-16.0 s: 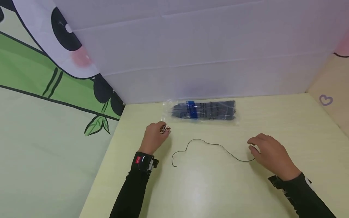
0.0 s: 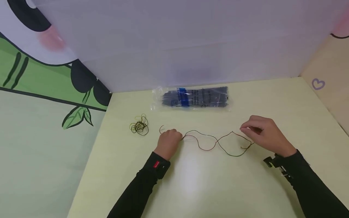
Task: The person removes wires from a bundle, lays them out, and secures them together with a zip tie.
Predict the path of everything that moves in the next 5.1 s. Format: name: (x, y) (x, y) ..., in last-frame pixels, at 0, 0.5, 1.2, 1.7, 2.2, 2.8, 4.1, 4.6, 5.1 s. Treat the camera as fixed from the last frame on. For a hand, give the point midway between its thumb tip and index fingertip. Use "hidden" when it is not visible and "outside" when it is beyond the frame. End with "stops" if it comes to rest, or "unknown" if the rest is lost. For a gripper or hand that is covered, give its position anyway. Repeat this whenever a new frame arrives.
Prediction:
tangled bundle of colored wires: (140, 126) (140, 126) (140, 126) (140, 126) (140, 126) (140, 126) hidden (154, 124) (167, 122)
green wire: (215, 138) (215, 138) (212, 133) (217, 131) (217, 129) (215, 129) (209, 125) stops
red wire: (208, 150) (208, 150) (206, 150) (210, 139) (211, 136) (207, 135) (203, 135) stops
white wire: (213, 133) (216, 148) (205, 141) (212, 143) (212, 141) (205, 135) (199, 146) (199, 146) hidden
right hand: (236, 132) (244, 155) (216, 143) (232, 141) (230, 131) (221, 150) (236, 149) (204, 142) (174, 129)

